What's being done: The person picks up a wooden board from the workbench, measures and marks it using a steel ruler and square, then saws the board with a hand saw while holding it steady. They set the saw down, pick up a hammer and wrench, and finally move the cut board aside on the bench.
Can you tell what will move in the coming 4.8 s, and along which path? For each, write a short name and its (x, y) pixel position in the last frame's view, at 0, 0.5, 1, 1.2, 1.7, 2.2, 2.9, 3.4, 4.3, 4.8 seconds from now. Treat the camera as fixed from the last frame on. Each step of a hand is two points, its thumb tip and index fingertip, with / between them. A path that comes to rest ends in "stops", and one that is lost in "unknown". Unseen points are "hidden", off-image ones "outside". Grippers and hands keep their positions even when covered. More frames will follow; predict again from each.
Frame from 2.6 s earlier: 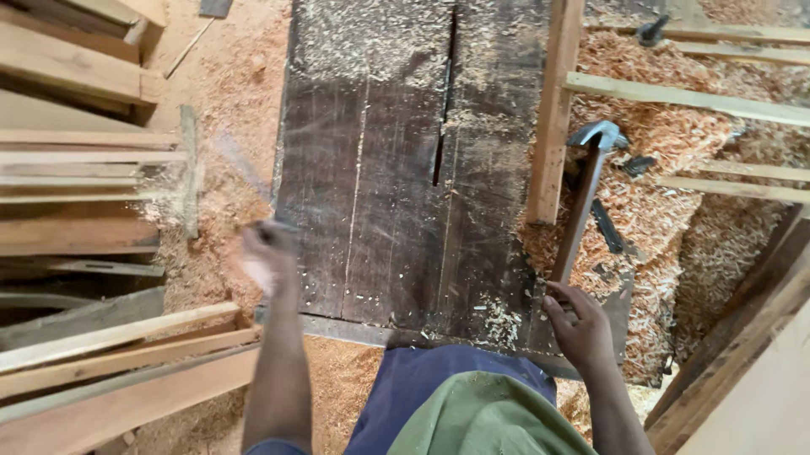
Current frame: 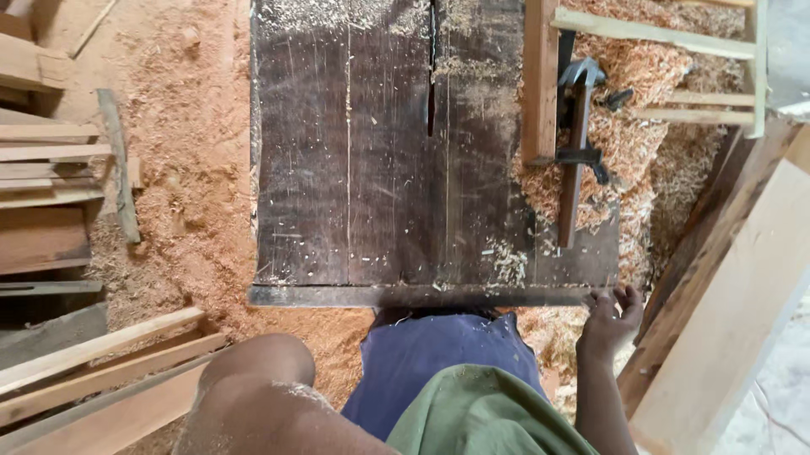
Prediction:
wide pale wooden board: (734, 307) (734, 307) (734, 307) (734, 307) (734, 307) (734, 307) (734, 307) (734, 307) (728, 328) (623, 374)
right hand: (606, 293)/(630, 282) (558, 373)/(575, 368) (560, 380)/(571, 376) (567, 353)/(573, 348) (581, 302)/(581, 294) (579, 298)/(577, 289) (572, 301)/(574, 287) (594, 367)/(594, 356) (624, 419)/(610, 407) (540, 415)/(517, 405)

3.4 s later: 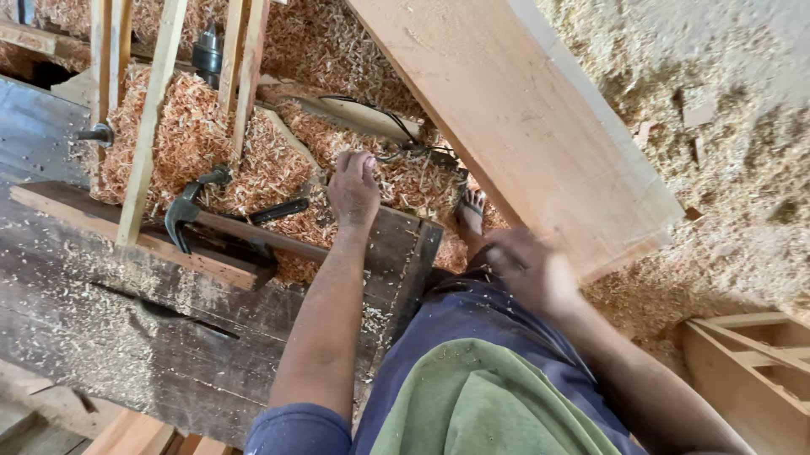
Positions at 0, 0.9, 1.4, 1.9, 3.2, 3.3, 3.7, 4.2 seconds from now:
wide pale wooden board: (519, 120) (487, 130) (467, 329) (367, 400) (333, 335) (331, 334) (323, 329) (311, 323)
left hand: (370, 162)/(370, 158) (511, 240)/(486, 203) (487, 418)/(454, 373) (466, 380)/(429, 361) (358, 334)/(327, 332) (355, 335)/(326, 329) (349, 333)/(319, 327) (341, 329)/(314, 322)
right hand: (500, 257)/(495, 243) (598, 218)/(589, 211) (537, 317)/(533, 312) (491, 376)/(483, 335) (465, 304)/(455, 285) (463, 302)/(455, 285) (459, 296)/(454, 283) (450, 291)/(445, 278)

